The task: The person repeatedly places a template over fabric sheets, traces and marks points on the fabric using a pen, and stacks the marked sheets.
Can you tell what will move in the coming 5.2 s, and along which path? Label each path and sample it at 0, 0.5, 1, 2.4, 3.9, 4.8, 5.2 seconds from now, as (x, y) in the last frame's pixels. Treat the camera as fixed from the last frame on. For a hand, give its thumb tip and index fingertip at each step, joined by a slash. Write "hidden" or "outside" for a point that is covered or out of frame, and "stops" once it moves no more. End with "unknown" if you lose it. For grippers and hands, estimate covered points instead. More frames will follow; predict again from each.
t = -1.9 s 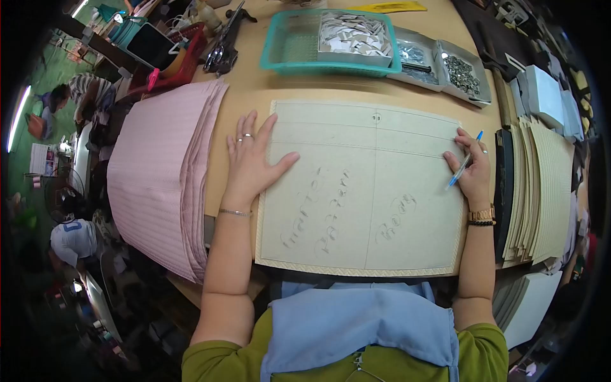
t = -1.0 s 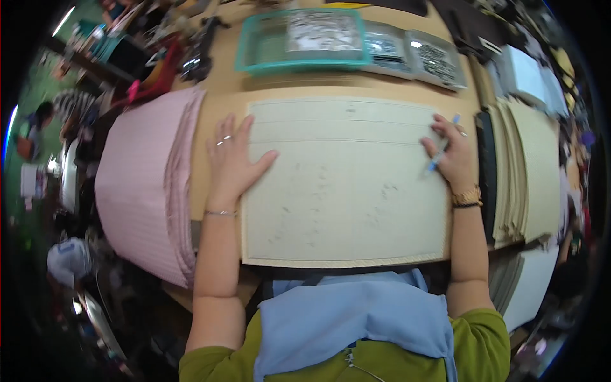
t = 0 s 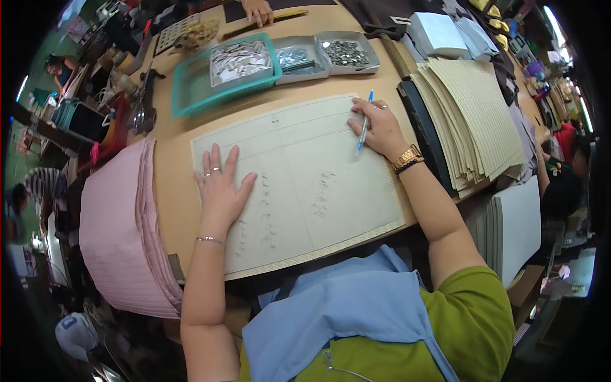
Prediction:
blue ballpoint pen: (366, 122) (282, 94) (200, 118) (391, 78) (393, 80) (284, 94) (287, 96)
left hand: (252, 176)/(233, 148) (263, 185)/(231, 149) (263, 185)/(228, 150) (295, 160)/(270, 123) (361, 149)/(349, 105) (265, 188)/(245, 141) (265, 188)/(244, 144)
right hand: (352, 123)/(356, 102) (258, 100)/(252, 95) (190, 136)/(195, 134) (370, 79)/(368, 80) (372, 81)/(370, 79) (273, 113)/(277, 114) (274, 114)/(277, 114)

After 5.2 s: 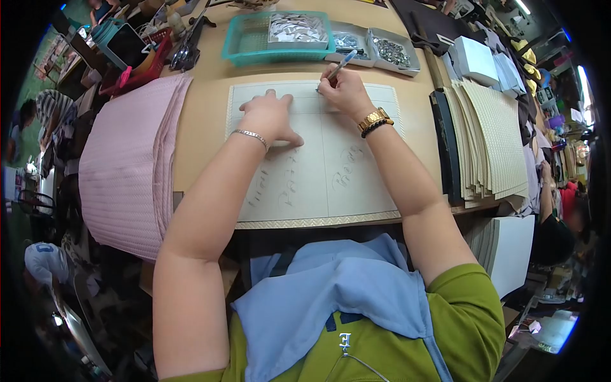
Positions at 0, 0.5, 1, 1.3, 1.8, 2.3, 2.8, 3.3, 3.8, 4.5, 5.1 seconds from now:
blue ballpoint pen: (337, 70) (344, 71) (341, 70) (340, 70) (288, 190) (277, 222) (378, 193) (426, 215) (427, 213) (367, 215) (370, 210)
right hand: (321, 82)/(323, 84) (329, 79)/(332, 81) (325, 82)/(328, 83) (326, 80)/(329, 80) (268, 209)/(268, 204) (262, 229)/(257, 224) (353, 201)/(349, 198) (407, 216)/(408, 215) (408, 214)/(411, 212) (347, 220)/(348, 219) (350, 217)/(349, 215)

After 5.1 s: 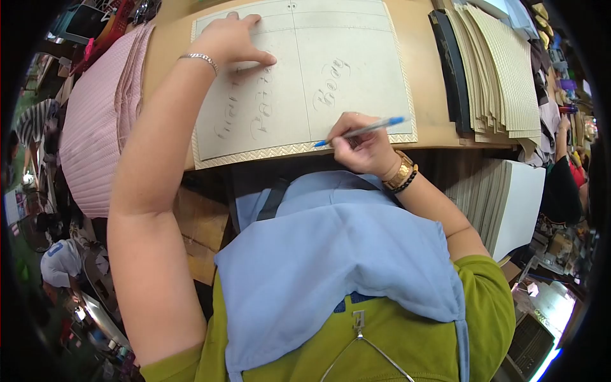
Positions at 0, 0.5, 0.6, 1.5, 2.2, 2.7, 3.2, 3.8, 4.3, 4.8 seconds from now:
cardboard pattern template: (299, 73) (299, 73) (297, 67) (160, 37) (295, 47) (340, 35) outside (491, 6) (348, 39) (299, 77)
blue ballpoint pen: (361, 132) (411, 100) (411, 102) hidden (530, 95) (503, 122) (527, 133) (549, 155) (495, 106) (400, 57)
yellow patterned fabric sheet: (299, 75) (299, 75) (299, 69) (493, 53) (507, 69) stops
pink patterned fabric sheet: (94, 122) (94, 122) (94, 122) (94, 122) (94, 122) (84, 145) (103, 75) (291, 66) (298, 76) (298, 76)
left hand: (267, 63)/(254, 18) (222, 96)/(200, 72) (218, 93)/(197, 71) (69, 181)/(75, 145) (137, 113)/(134, 86) (129, 100)/(95, 95) (101, 105)/(104, 109) (283, 126)/(254, 78) (203, 52)/(190, 36) (222, 63)/(191, 38)
right hand: (336, 141)/(335, 138) (399, 98)/(405, 87) (399, 98)/(405, 87) unknown

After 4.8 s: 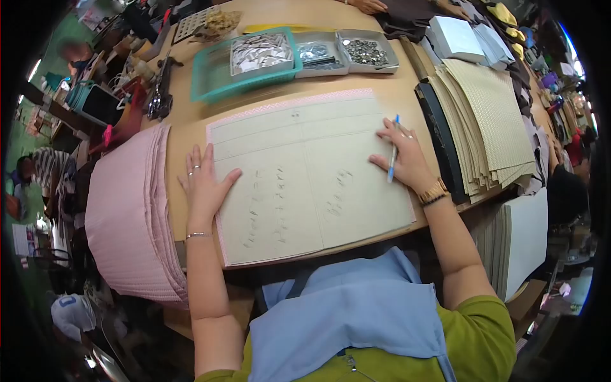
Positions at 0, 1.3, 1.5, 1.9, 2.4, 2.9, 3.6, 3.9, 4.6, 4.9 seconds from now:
cardboard pattern template: (307, 178) (303, 173) (304, 172) (306, 177) (308, 178) (308, 179) (461, 130) (536, 147) (532, 126) (519, 98)
blue ballpoint pen: (393, 150) (391, 140) (391, 140) (392, 140) (391, 138) (392, 138) (557, 205) (562, 248) (565, 224) (565, 215)
pink patterned fabric sheet: (305, 175) (305, 175) (305, 175) (305, 175) (305, 175) (305, 175) (310, 178) (317, 170) (297, 165) (296, 195)
right hand: (373, 161)/(381, 132) (370, 153)/(377, 128) (370, 153)/(377, 128) (373, 148)/(379, 126) (370, 147)/(378, 127) (370, 149)/(378, 126) (536, 158)/(538, 145) (561, 212)/(568, 211) (575, 188)/(574, 180) (571, 177)/(570, 166)

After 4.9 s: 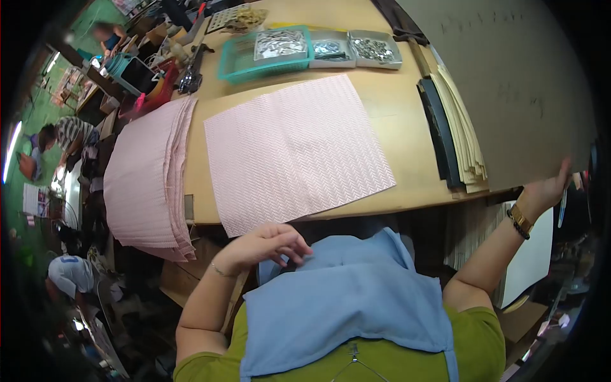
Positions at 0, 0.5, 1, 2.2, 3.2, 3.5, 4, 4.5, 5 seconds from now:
cardboard pattern template: (511, 86) (412, 97) (320, 155) (312, 153) (316, 150) stops
blue ballpoint pen: (563, 202) (534, 148) (394, 123) (380, 101) (382, 100) (381, 100) (336, 69) (243, 80) (241, 81)
pink patterned fabric sheet: (294, 153) (295, 161) (317, 150) stops
left hand: (296, 227)/(302, 238) (275, 149)/(260, 126) (254, 135)/(231, 113) (248, 130)/(230, 111) (249, 127)/(228, 109) (261, 124)/(255, 102) (288, 136)/(267, 109) (287, 136)/(263, 112) (286, 137)/(261, 111)
right hand: (566, 160)/(566, 151) (515, 120)/(508, 111) (372, 123)/(388, 103) (361, 111)/(370, 91) (364, 110)/(371, 91) (361, 109)/(371, 90) (326, 62)/(316, 63) (231, 92)/(236, 91) (229, 94)/(234, 93)

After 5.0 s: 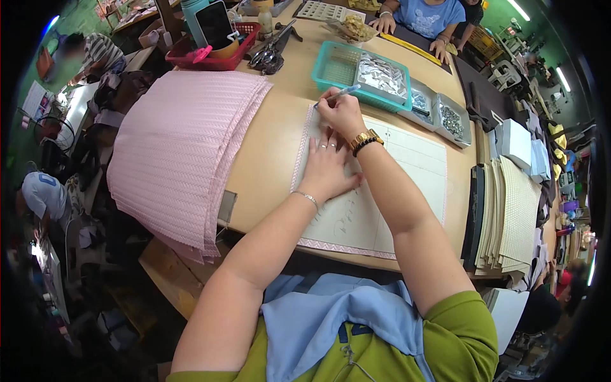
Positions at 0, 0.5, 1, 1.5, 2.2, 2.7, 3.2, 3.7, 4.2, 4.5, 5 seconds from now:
blue ballpoint pen: (337, 95) (437, 142) (469, 156) (466, 156) (472, 157) (413, 122) (411, 122) (412, 124) (412, 121) (421, 153) (330, 242)
left hand: (361, 177)/(344, 137) (362, 177)/(352, 139) (438, 190)/(442, 157) (437, 191)/(439, 158) (436, 183)/(440, 150) (372, 181)/(367, 138) (371, 182)/(367, 138) unknown
right hand: (320, 102)/(323, 102) (420, 136)/(420, 134) (457, 151)/(456, 151) (456, 152)/(455, 152) (464, 147)/(462, 145) (400, 126)/(400, 128) (396, 130)/(396, 130) (399, 130)/(400, 131) (397, 125)/(399, 126) (399, 152)/(397, 155) (314, 247)/(314, 244)

